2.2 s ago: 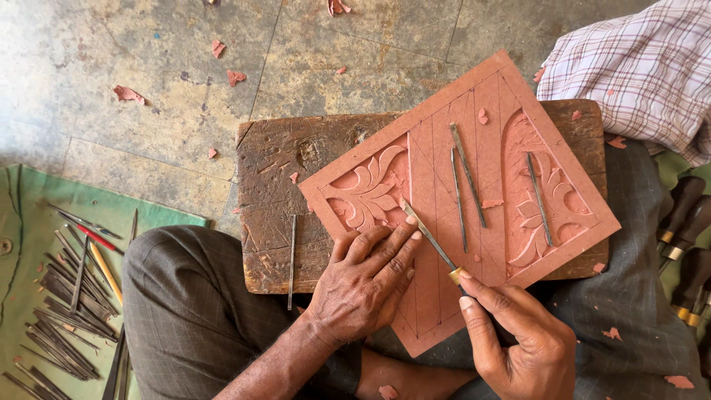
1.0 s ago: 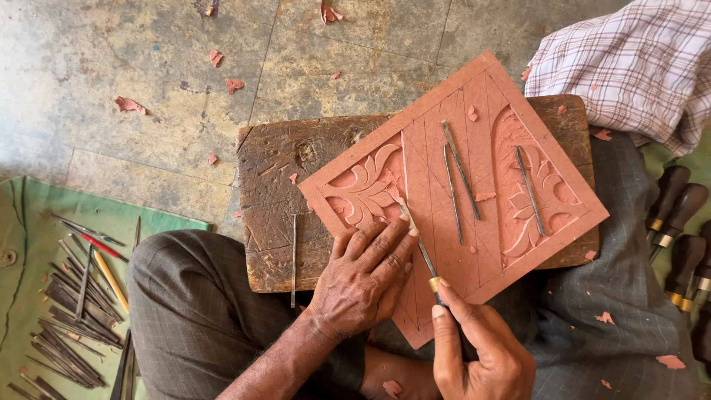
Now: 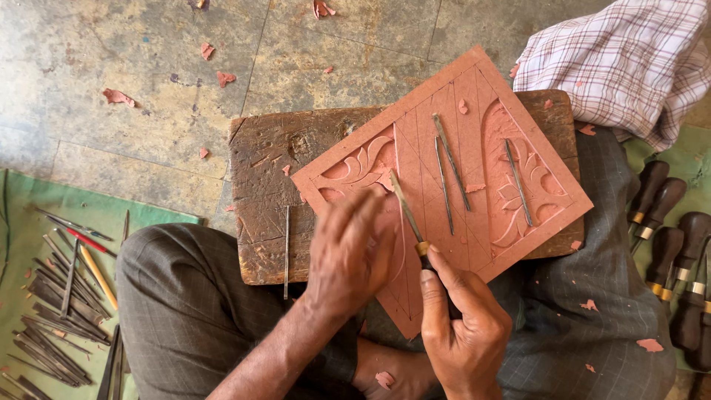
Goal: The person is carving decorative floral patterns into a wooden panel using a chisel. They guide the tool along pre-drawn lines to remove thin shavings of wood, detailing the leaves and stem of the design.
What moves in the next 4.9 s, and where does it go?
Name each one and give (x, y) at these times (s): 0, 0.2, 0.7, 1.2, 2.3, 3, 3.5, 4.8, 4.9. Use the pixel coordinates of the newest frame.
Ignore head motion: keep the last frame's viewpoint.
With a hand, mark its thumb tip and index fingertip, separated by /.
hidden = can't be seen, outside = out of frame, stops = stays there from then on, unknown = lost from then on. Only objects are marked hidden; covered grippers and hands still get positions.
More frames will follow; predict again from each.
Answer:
chisel with dark handle and brass ferrule: (422, 247) (472, 233) (423, 283) (419, 284) (417, 241) (428, 274) (458, 250) (460, 232) (464, 247)
left hand: (395, 228)/(380, 186) (386, 197)/(381, 168) (381, 188)/(285, 130) (414, 235)/(296, 160) (410, 196)/(294, 144) (412, 220)/(297, 148) (415, 210)/(297, 145) (410, 221)/(297, 146) (408, 224)/(297, 145)
right hand: (429, 270)/(435, 246) (467, 272)/(474, 247) (425, 312)/(431, 289) (421, 315)/(426, 285) (422, 267)/(426, 240) (439, 301)/(439, 274) (477, 278)/(471, 248) (494, 262)/(482, 234) (506, 261)/(493, 235)

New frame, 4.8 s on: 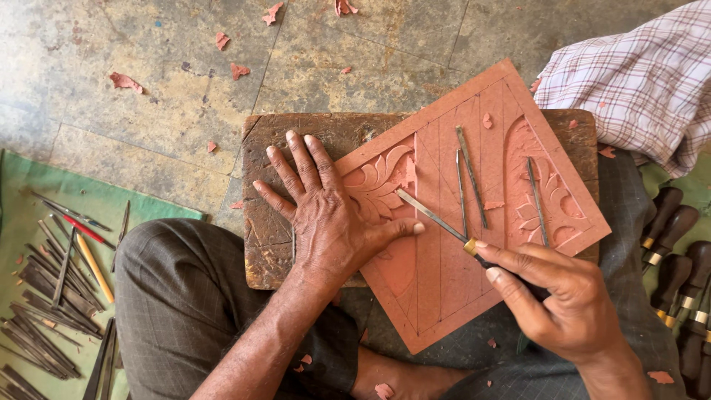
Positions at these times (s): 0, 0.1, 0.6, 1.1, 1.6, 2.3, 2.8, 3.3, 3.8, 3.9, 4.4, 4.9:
chisel with dark handle and brass ferrule: (469, 244) (473, 261) (473, 250) (452, 280) (436, 274) (443, 261) (459, 252) (470, 234) (468, 222) (517, 220) (467, 251) (476, 241)
thin steel carving rod: (293, 246) (293, 246) (293, 246) (293, 246) (293, 246) (293, 246) (293, 246) (288, 262) stops
left hand: (418, 230)/(307, 145) (416, 233)/(308, 144) (418, 230)/(310, 145) (420, 234)/(311, 146) (422, 226)/(309, 143) (422, 215)/(309, 145) (421, 210)/(305, 142) (421, 205)/(304, 141) (410, 201)/(334, 133) (411, 191)/(379, 146) (403, 224)/(415, 185) (434, 261)/(439, 215)
right hand: (501, 278)/(491, 249) (515, 279)/(503, 251) (494, 275)/(493, 249) (467, 310)/(467, 284) (443, 301)/(450, 274) (453, 285)/(458, 260) (475, 272)/(473, 246) (494, 257)/(486, 232) (501, 248)/(495, 223) (526, 255)/(526, 225) (485, 277)/(484, 250) (496, 263)/(492, 236)

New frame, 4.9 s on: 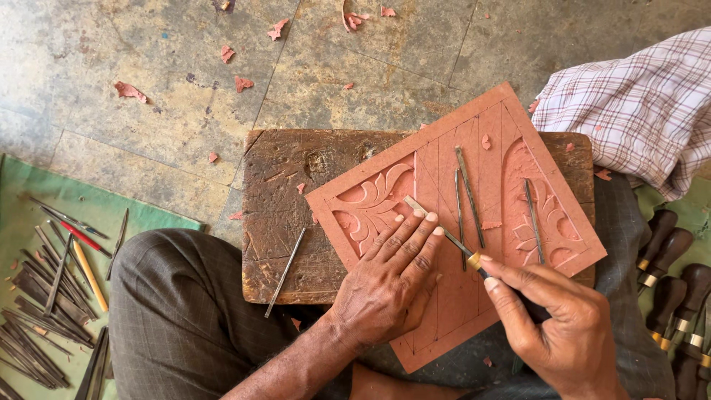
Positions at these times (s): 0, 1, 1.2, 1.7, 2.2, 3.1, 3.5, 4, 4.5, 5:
chisel with dark handle and brass ferrule: (473, 259) (483, 248) (482, 247) (482, 242) (466, 238) (490, 248) (489, 243) (483, 230) (484, 227) (507, 237)
left hand: (432, 277)/(437, 232) (436, 279)/(432, 223) (437, 279)/(431, 224) (438, 279)/(429, 222) (433, 273)/(423, 223) unknown
right hand: (493, 281)/(489, 254) (508, 270)/(499, 251) (505, 269)/(498, 250) (505, 264)/(496, 245) (488, 258)/(477, 238) (520, 273)/(510, 252) (519, 266)/(508, 245) (514, 250)/(501, 231) (514, 247)/(499, 230) (522, 281)/(516, 250)

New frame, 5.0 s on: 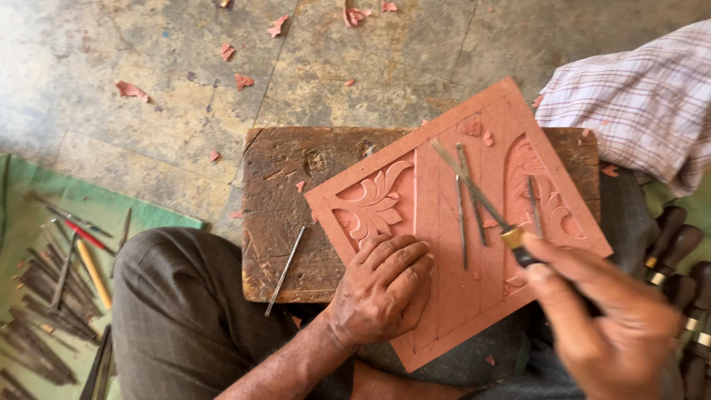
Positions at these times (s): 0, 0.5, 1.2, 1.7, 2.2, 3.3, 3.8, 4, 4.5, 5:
chisel with dark handle and brass ferrule: (510, 234) (474, 263) (508, 225) (459, 308) (450, 300) (448, 286) (452, 265) (465, 256) (482, 251) (486, 240)
left hand: (421, 277)/(429, 255) (431, 272)/(435, 235) (433, 271)/(431, 226) (418, 293)/(420, 249) (408, 291)/(427, 249) (412, 283)/(425, 235) (413, 279)/(423, 224) (412, 276)/(425, 218) stops
right hand: (525, 279)/(519, 248) (496, 287)/(492, 258) (532, 257)/(531, 233) (468, 339)/(473, 315) (456, 332)/(463, 308) (455, 317)/(462, 293) (467, 293)/(470, 268) (480, 283)/(480, 254) (507, 278)/(502, 253) (511, 262)/(502, 242)

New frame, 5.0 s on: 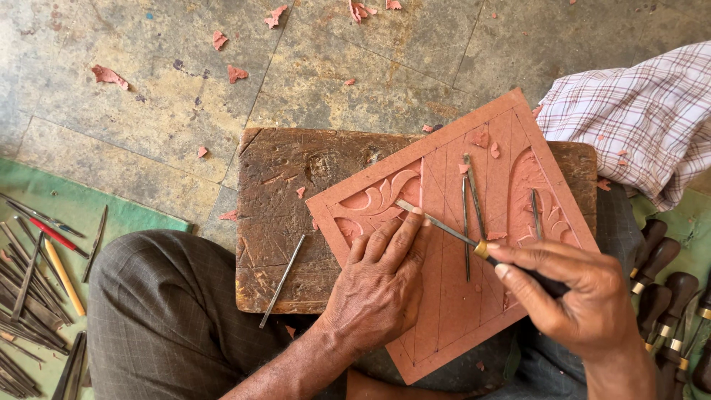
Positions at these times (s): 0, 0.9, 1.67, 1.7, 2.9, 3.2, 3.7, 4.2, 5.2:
chisel with dark handle and brass ferrule: (481, 249) (480, 256) (504, 245) (501, 246) (432, 274) (432, 291) (429, 278) (431, 259) (441, 288)
left hand: (410, 283)/(422, 224) (404, 287)/(423, 231) (405, 283)/(417, 239) (405, 282)/(418, 238) (408, 269)/(417, 221) (406, 272)/(419, 231) (411, 267)/(417, 223) (406, 254)/(413, 206) (405, 271)/(422, 228)
right hand: (505, 272)/(497, 251) (504, 281)/(496, 258) (532, 271)/(528, 250) (526, 278)/(522, 255) (438, 304)/(448, 278) (437, 316)/(446, 292) (431, 306)/(443, 280) (438, 284)/(449, 260) (445, 315)/(451, 290)

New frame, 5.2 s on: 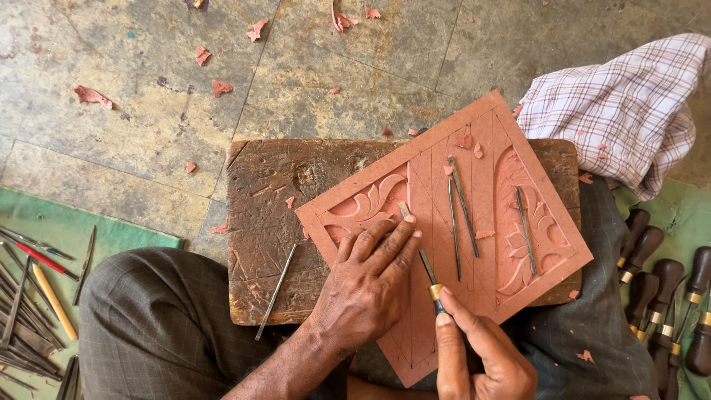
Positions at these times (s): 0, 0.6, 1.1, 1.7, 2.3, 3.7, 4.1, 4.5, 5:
chisel with dark handle and brass ferrule: (435, 289) (440, 276) (452, 257) (453, 283) (422, 303) (434, 294) (448, 275) (441, 288) (451, 278)
left hand: (399, 275)/(413, 231) (398, 271)/(413, 221) (389, 266)/(401, 217) (394, 281)/(407, 243) (394, 287)/(413, 248) (387, 284)/(413, 237) (390, 273)/(415, 224) (387, 277)/(415, 229) (392, 275)/(408, 240)
right hand: (441, 316)/(445, 291) (452, 301)/(452, 275) (475, 287)/(474, 258) (467, 321)/(473, 289) (424, 338)/(431, 308) (441, 328)/(448, 298) (460, 306)/(460, 276) (451, 313)/(456, 282) (466, 311)/(469, 280)

